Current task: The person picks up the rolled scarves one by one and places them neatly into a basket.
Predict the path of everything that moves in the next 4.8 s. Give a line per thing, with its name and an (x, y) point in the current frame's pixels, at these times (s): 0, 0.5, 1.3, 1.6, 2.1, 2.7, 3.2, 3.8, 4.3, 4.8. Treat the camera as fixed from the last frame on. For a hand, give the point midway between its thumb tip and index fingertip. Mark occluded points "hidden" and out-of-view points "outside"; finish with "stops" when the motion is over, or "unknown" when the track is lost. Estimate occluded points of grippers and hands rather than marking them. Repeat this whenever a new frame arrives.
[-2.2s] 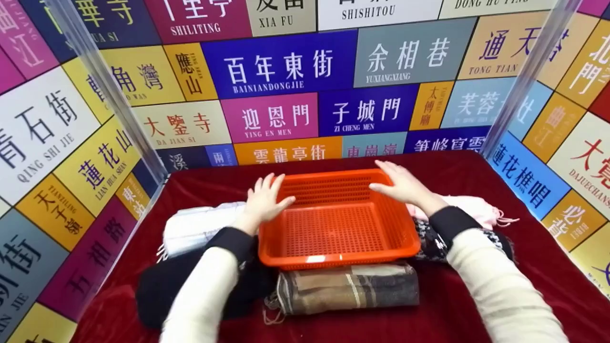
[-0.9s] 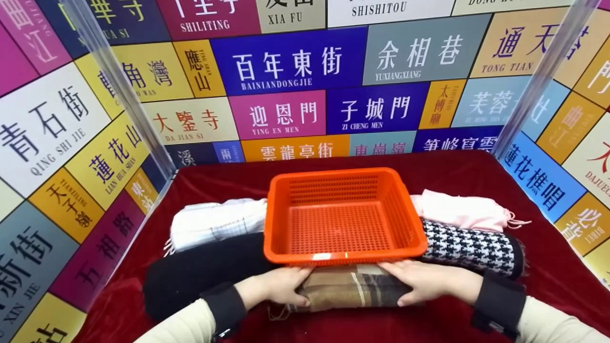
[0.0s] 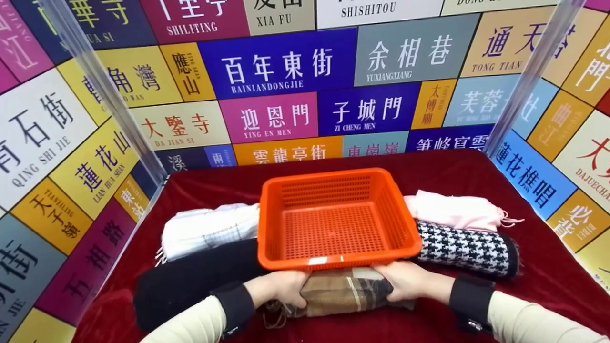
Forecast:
brown plaid rolled scarf: (345, 291) (343, 297) (344, 236) (338, 197) (332, 189) (328, 202) (330, 208) stops
left hand: (314, 286) (306, 294) (302, 233) (305, 194) (302, 186) (298, 197) (298, 199) (331, 162) (329, 202) (332, 231)
right hand: (387, 279) (391, 286) (396, 227) (382, 189) (373, 179) (369, 194) (366, 197) (369, 187) (443, 213) (465, 238)

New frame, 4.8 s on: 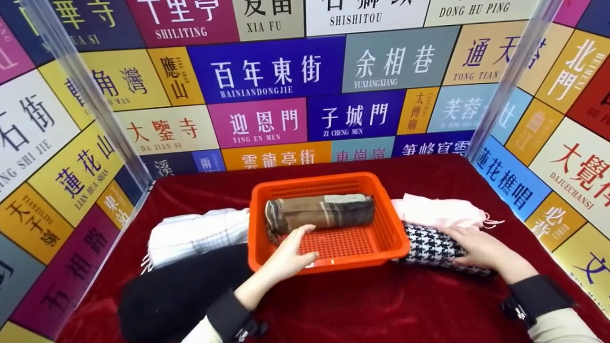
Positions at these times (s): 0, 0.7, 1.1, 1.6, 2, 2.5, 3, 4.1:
black and white houndstooth rolled scarf: (444, 249) (444, 249) (444, 247) (445, 241) (458, 229) (450, 212) (381, 276) (333, 302)
left hand: (322, 235) (324, 236) (324, 235) (318, 234) (315, 234) (317, 234) (321, 235) (325, 289)
right hand: (450, 240) (441, 240) (436, 236) (448, 230) (466, 215) (460, 200) (405, 247) (338, 285)

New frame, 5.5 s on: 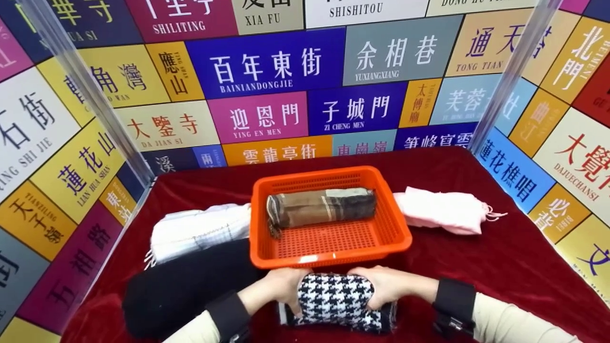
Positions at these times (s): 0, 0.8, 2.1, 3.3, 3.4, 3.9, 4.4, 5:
black and white houndstooth rolled scarf: (336, 300) (334, 232) (327, 228) stops
black rolled scarf: (192, 285) (192, 285) (192, 285) (192, 285) (192, 285) (192, 285) (192, 285) (204, 286)
left hand: (310, 294) (306, 227) (292, 230) (308, 185) (312, 182) (277, 227) (222, 253) (213, 268)
right hand: (366, 288) (370, 213) (350, 209) (371, 176) (381, 175) (393, 230) (384, 265) (384, 271)

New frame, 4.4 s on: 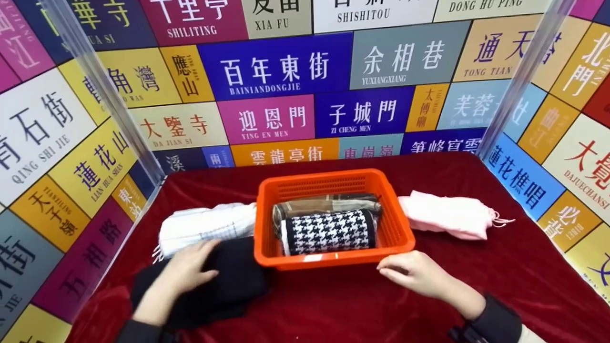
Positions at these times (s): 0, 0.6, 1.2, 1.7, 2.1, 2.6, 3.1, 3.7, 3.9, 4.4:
black rolled scarf: (205, 287) (207, 282) (206, 283) (199, 275) (175, 253) hidden (354, 325) (360, 299) (359, 298) (352, 298)
left hand: (227, 250) (218, 265) (216, 259) (204, 254) (175, 236) (230, 226) (333, 300) (355, 277) (357, 279) (333, 292)
right hand: (385, 266) (385, 273) (387, 272) (391, 270) (389, 271) (390, 272) (396, 272) (396, 256) (386, 273) (380, 286)

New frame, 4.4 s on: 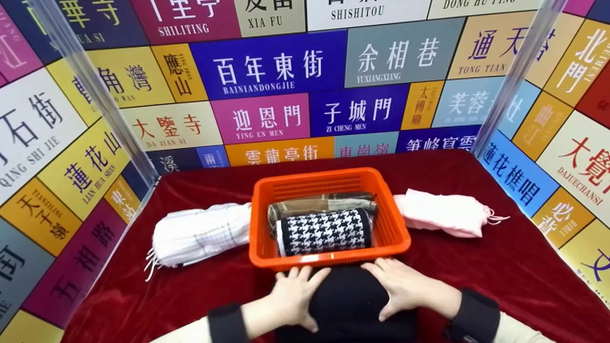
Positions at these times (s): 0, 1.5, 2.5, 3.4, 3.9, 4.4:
black rolled scarf: (346, 301) (339, 297) (327, 199) stops
left hand: (330, 292) (302, 291) (289, 188) (292, 198) (293, 204) (295, 195)
right hand: (376, 286) (377, 277) (365, 169) (351, 187) (350, 192) (354, 187)

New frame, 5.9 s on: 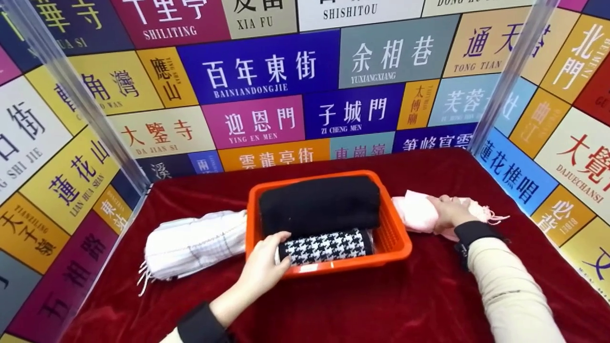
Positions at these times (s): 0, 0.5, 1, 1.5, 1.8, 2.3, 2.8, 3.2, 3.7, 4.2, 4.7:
pale pink rolled scarf: (437, 213) (432, 209) (433, 216) (438, 207) hidden (376, 278) (323, 320) (326, 319) (328, 314) (331, 312) (335, 313)
left hand: (295, 241) (298, 243) (291, 245) (289, 245) (289, 245) (309, 256) (325, 285) (321, 302) (311, 310) stops
right hand: (436, 210) (435, 206) (437, 203) (449, 189) (448, 185) (374, 261) (331, 297) (334, 300) (351, 298) stops

